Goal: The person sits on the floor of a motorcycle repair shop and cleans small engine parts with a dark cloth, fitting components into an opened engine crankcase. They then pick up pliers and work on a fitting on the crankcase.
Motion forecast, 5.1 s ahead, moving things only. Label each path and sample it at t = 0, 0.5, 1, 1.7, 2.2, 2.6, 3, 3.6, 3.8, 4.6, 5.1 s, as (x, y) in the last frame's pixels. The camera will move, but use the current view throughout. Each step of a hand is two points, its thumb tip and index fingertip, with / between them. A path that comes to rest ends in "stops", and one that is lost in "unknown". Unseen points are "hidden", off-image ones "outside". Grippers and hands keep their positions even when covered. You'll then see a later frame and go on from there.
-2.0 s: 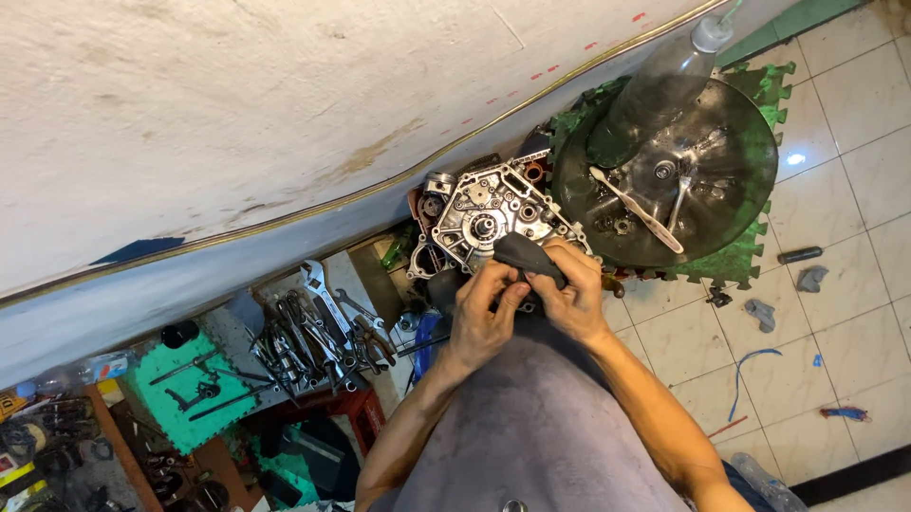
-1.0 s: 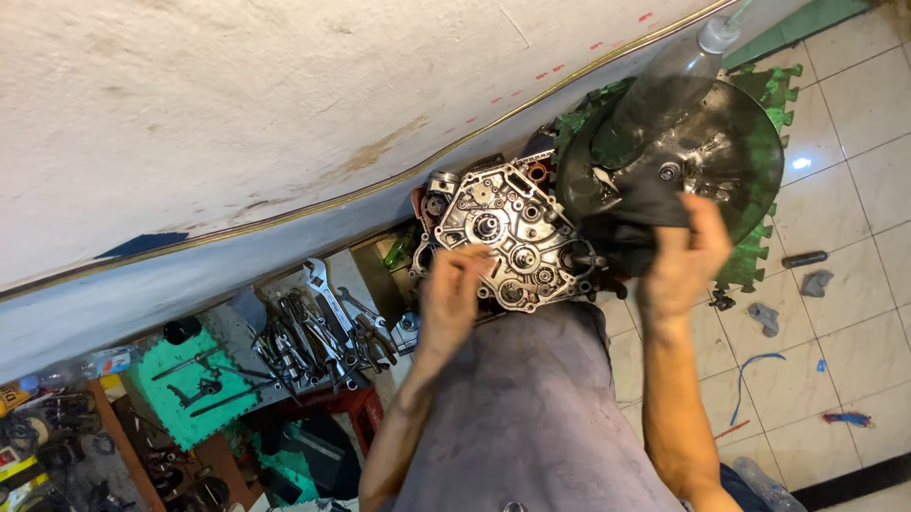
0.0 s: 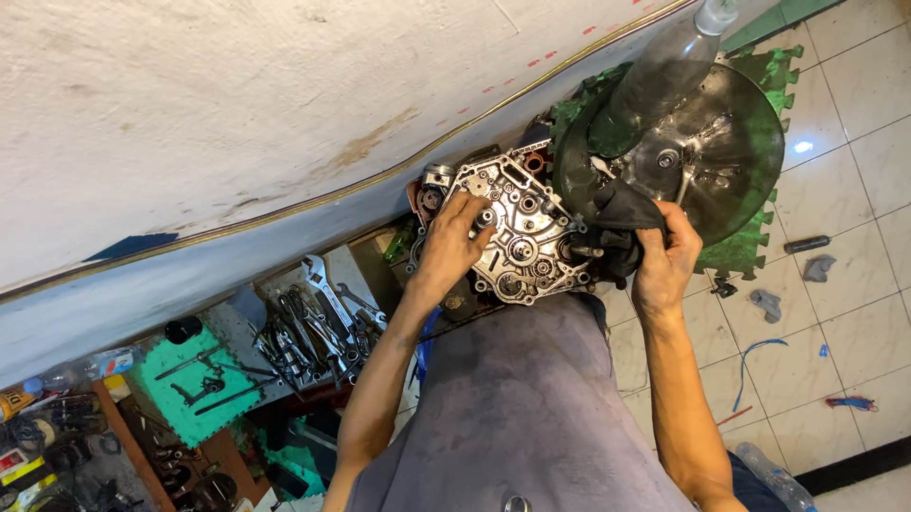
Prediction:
dark cloth: (621, 222) (617, 224) (617, 225) (617, 227) (616, 230) (616, 230) (618, 231) (678, 259) (528, 286) (479, 239) (497, 245)
left hand: (493, 231)/(488, 205) (492, 230)/(491, 205) (493, 231)/(488, 206) (486, 234)/(483, 209) (480, 233)/(475, 209) (485, 232)/(476, 212) (486, 232)/(476, 212) (458, 221)/(453, 219) (489, 290)/(504, 261) (505, 281)/(494, 259) (503, 272)/(510, 238)
right hand: (641, 216)/(636, 208) (636, 218)/(632, 210) (639, 219)/(634, 212) (638, 221)/(633, 214) (634, 223)/(630, 214) (632, 223)/(629, 216) (637, 223)/(632, 213) (727, 269)/(716, 233) (566, 344)/(549, 311) (551, 283)/(544, 274) (552, 282)/(545, 273)

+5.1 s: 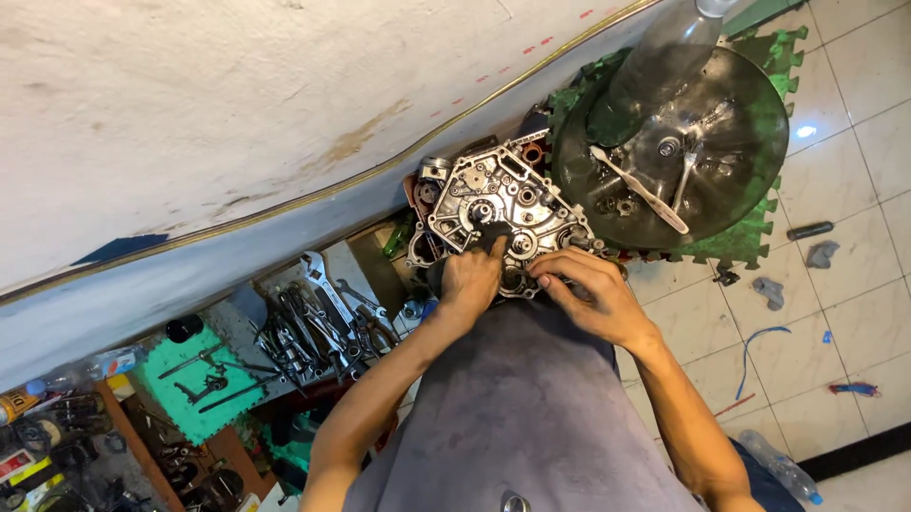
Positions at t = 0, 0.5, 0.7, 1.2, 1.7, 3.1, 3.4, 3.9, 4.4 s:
dark cloth: (488, 242) (483, 243) (460, 246) (471, 252) (483, 255) (436, 213) (428, 206) (441, 199) (428, 176)
left hand: (495, 269)/(500, 234) (499, 266)/(493, 231) (492, 281)/(476, 258) (484, 285)/(474, 268) (491, 289)/(486, 275) (428, 253)/(435, 222) (435, 243)/(428, 218) (453, 230)/(445, 219) (436, 198)/(437, 191)
right hand: (541, 279)/(534, 270) (547, 277)/(541, 267) (567, 269)/(561, 262) (562, 272)/(556, 264) (565, 269)/(559, 261) (555, 269)/(550, 263) (555, 273)/(549, 265) (552, 271)/(546, 266) (547, 269)/(542, 262)

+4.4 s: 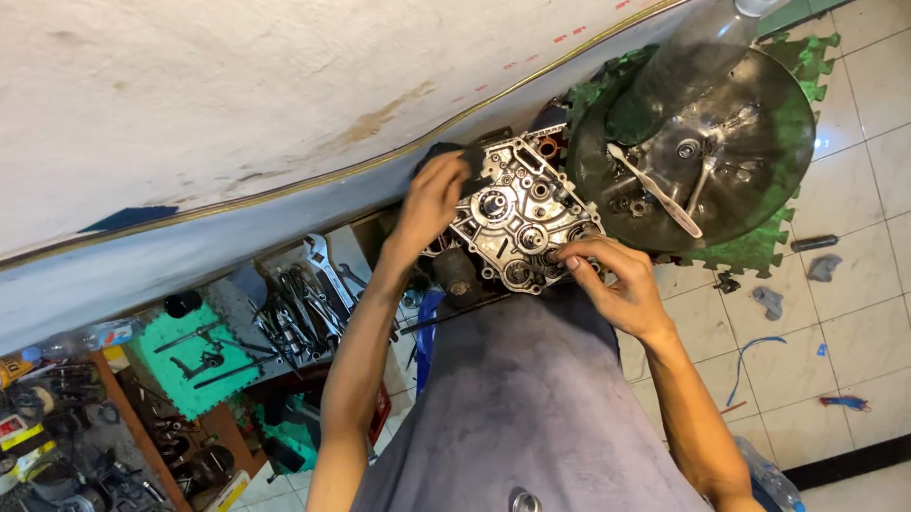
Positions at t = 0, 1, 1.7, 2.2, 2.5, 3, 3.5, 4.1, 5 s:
dark cloth: (453, 158) (494, 144) (494, 141) (499, 149) (486, 145) (402, 234) (437, 308) (497, 305) hidden
left hand: (459, 181)/(461, 173) (497, 173)/(507, 154) (486, 158)/(496, 135) (482, 186)/(513, 154) (491, 167)/(509, 141) (381, 228)/(376, 221) (387, 285)/(389, 279) (493, 301)/(505, 280) (571, 286)/(561, 266)
right hand: (570, 260)/(564, 253) (583, 258)/(578, 250) (593, 256)/(589, 250) (589, 254)/(585, 248) (604, 255)/(598, 248) (598, 267)/(590, 263) (511, 317)/(503, 307) (511, 346)/(512, 308) (642, 225)/(629, 192)

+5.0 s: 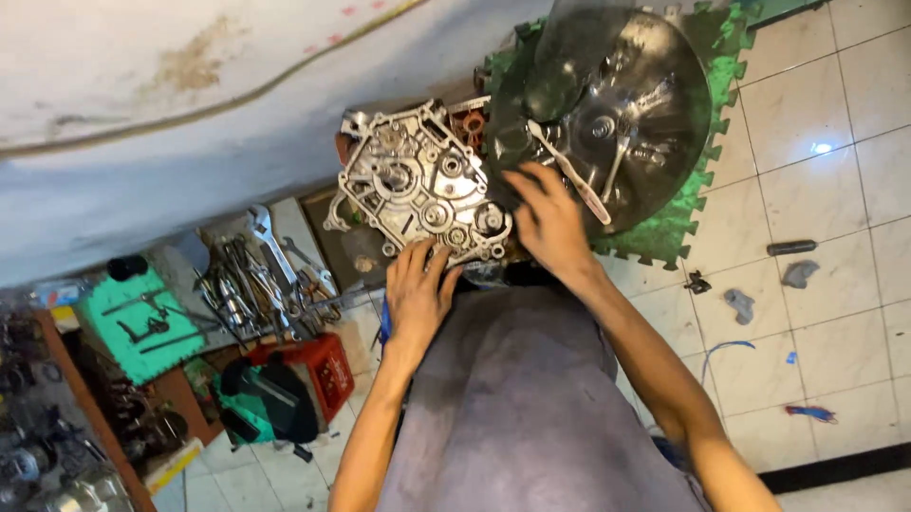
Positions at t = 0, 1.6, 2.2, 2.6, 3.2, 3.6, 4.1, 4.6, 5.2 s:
dark cloth: hidden (384, 302) (344, 207) (325, 206) stops
yellow-green handled pliers: (480, 252) (480, 252) (480, 252) (480, 252) (480, 252) (513, 256) (432, 315) (355, 226) (345, 217)
left hand: (458, 269)/(446, 247) (363, 301)/(354, 292) (361, 201)/(364, 200) (321, 213)/(313, 206) (463, 287)/(462, 276) (533, 272)/(521, 238) (511, 279)/(524, 251) (448, 249)/(447, 246) (425, 231)/(421, 217)
right hand: (533, 209)/(518, 171) (454, 307)/(440, 299) (459, 298)/(451, 291) (469, 290)/(459, 282) (511, 253)/(510, 237) (550, 260)/(552, 256) (492, 316)/(495, 281) (469, 210)/(492, 202) (445, 222)/(476, 209)

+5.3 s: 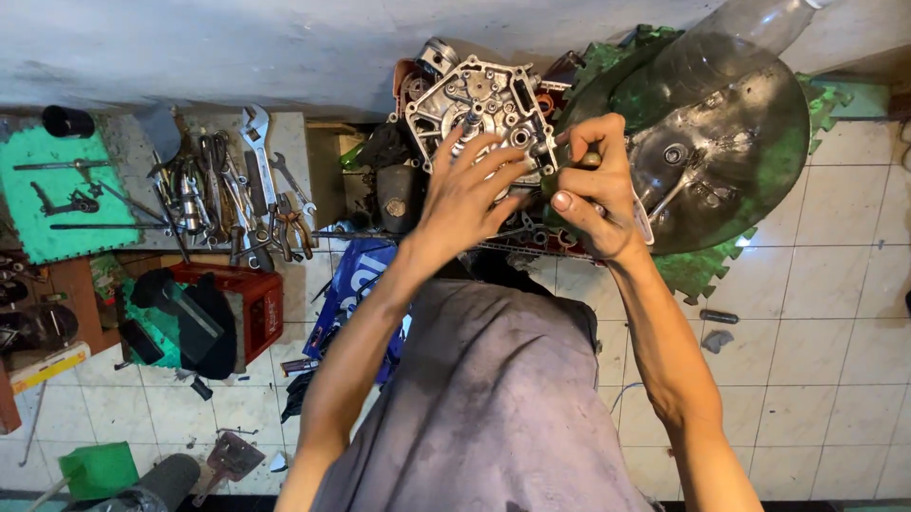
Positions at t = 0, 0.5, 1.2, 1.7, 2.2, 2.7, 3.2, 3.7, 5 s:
yellow-green handled pliers: (581, 162) (592, 149) (583, 161) (569, 164) (594, 183) (579, 176) (569, 170) (569, 168) (557, 170)
left hand: (520, 202)/(523, 175) (547, 196)/(558, 166) (550, 203)/(563, 167) (543, 205)/(551, 169) (555, 204)/(557, 183) (543, 199)/(549, 177) (531, 200)/(550, 180) (529, 196)/(561, 178) (547, 222)/(531, 196)
right hand: (556, 205)/(570, 204) (558, 187)/(562, 187) (554, 195)/(558, 196) (549, 204)/(561, 216) (580, 217)/(573, 220) (552, 186)/(569, 171) (570, 165)/(582, 156) (574, 162)/(585, 163) (514, 176)/(525, 187)

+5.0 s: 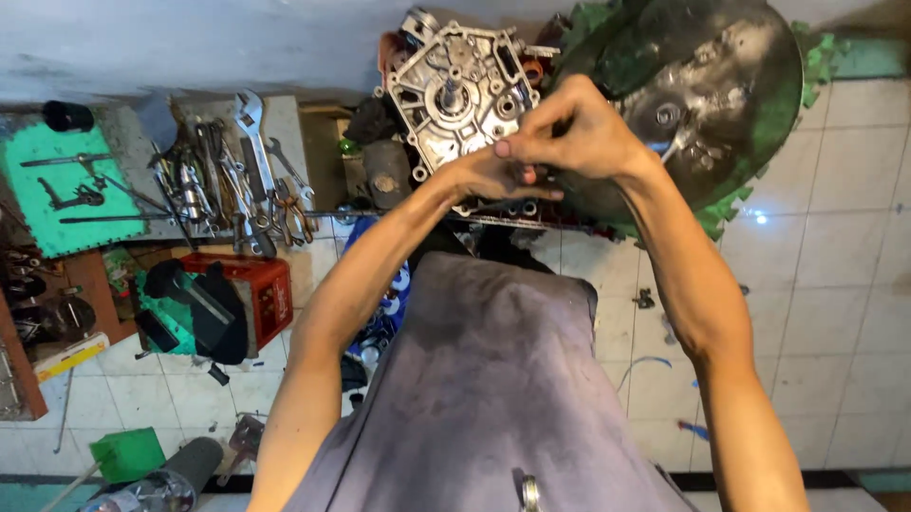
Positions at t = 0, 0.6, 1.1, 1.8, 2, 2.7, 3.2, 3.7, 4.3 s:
yellow-green handled pliers: (548, 146) (556, 155) (544, 169) (463, 181) (470, 230) (499, 260) (538, 306) (584, 296) (579, 276)
left hand: (548, 202)/(530, 177) (564, 198)/(570, 174) (574, 194)/(558, 173) (477, 204)/(482, 184) (482, 248)/(486, 236) (509, 273)/(514, 256) (547, 315)/(557, 281) (563, 335)/(597, 307) (547, 210)/(545, 176)
right hand: (507, 157)/(520, 167) (557, 167)/(525, 144) (551, 192)/(548, 191) (570, 221)/(568, 214) (551, 195)/(555, 183) (547, 201)/(554, 191) (555, 262)/(548, 267) (596, 293)/(573, 267) (572, 295)/(572, 270)

